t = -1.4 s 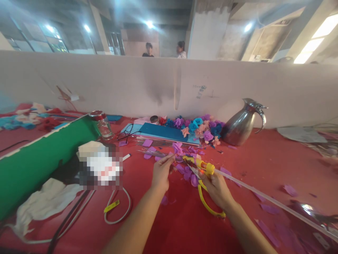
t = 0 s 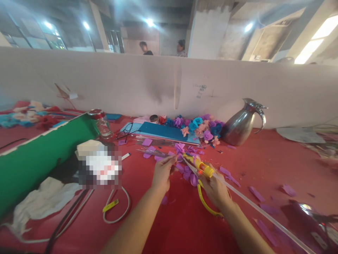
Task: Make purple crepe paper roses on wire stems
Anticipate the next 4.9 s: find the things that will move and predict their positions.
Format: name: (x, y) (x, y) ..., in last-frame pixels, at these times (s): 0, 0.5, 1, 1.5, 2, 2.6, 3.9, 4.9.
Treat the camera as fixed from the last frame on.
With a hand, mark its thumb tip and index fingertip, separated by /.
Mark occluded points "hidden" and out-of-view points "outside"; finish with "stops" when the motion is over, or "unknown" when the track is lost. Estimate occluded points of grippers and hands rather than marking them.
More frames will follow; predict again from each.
purple crepe paper rose on wire stem: (180, 149) (176, 149) (175, 150) (179, 153) (180, 154) (181, 150) (176, 148) (173, 148)
yellow hot glue gun: (205, 169) (231, 157) (239, 165) (247, 172) stops
left hand: (179, 158)/(178, 156) (177, 157)/(175, 156) (177, 157)/(172, 157) (180, 160)/(177, 157) (181, 161)/(177, 159) (182, 159)/(179, 156) (176, 157)/(173, 157) (173, 155)/(170, 156)
right hand: (199, 173)/(197, 171) (225, 157)/(223, 166) unknown

